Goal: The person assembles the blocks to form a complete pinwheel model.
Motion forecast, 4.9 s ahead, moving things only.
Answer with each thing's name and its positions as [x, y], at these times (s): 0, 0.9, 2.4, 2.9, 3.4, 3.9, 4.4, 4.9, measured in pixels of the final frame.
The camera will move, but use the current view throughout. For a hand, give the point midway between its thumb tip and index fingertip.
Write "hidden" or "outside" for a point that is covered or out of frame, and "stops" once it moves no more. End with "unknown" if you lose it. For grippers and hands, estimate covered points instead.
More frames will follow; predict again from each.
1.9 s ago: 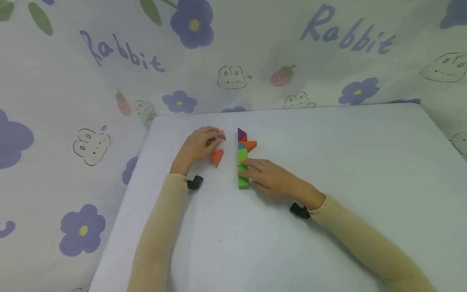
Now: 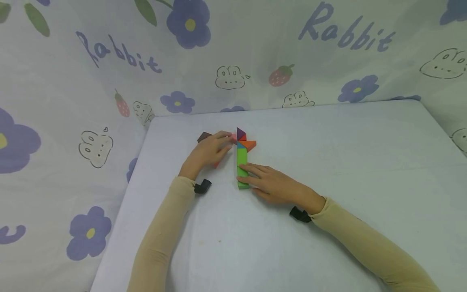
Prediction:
dark brown triangular block: [204, 137] [204, 137] [204, 137] [204, 137] [204, 137] [208, 138] [217, 139] [225, 141]
left hand: [228, 145] [225, 141] [228, 144] [217, 136] [193, 138] [195, 140] [205, 140] [213, 144]

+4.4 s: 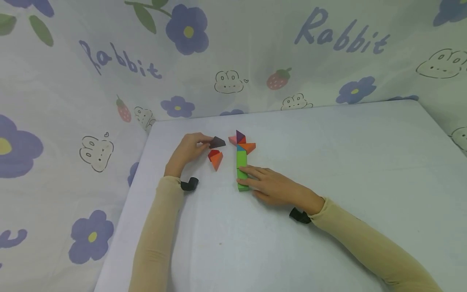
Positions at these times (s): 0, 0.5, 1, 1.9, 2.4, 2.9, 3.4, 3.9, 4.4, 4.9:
dark brown triangular block: [217, 142] [224, 144] stops
red triangular block: [213, 153] [214, 153] [214, 153] [214, 153] [214, 151] [212, 149] [204, 146] stops
orange triangular block: [216, 161] [216, 161] [216, 161] [216, 161] [216, 161] [216, 161] [216, 161] [214, 164] [211, 171] [211, 171]
left hand: [206, 143] [213, 146] [217, 146] [209, 142] [204, 152] [207, 151] [198, 143] [211, 165] [205, 166] [188, 148]

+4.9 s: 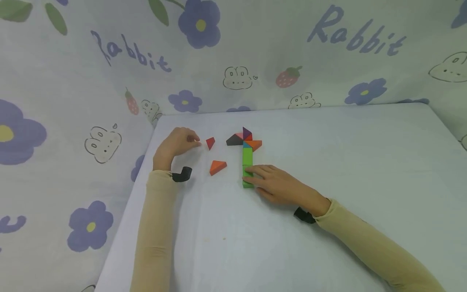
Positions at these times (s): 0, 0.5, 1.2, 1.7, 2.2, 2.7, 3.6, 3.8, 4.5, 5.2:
red triangular block: [210, 143] [213, 144] [216, 146] [212, 146] [221, 149] [224, 150] [239, 145] stops
orange triangular block: [217, 166] [217, 166] [217, 166] [217, 166] [217, 166] [217, 166] [217, 166] [217, 166] [217, 166] [227, 163]
left hand: [195, 144] [205, 145] [211, 148] [206, 144] [215, 149] [217, 151] [232, 150] [233, 149] [215, 154] [218, 166]

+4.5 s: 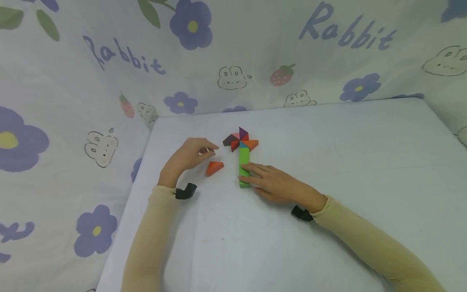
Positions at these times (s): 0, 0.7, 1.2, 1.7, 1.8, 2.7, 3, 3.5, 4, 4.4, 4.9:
orange triangular block: [214, 168] [223, 163] [226, 161] [232, 156] [233, 154] [236, 150] stops
left hand: [211, 154] [214, 166] [218, 167] [224, 165] [226, 165] [230, 163] stops

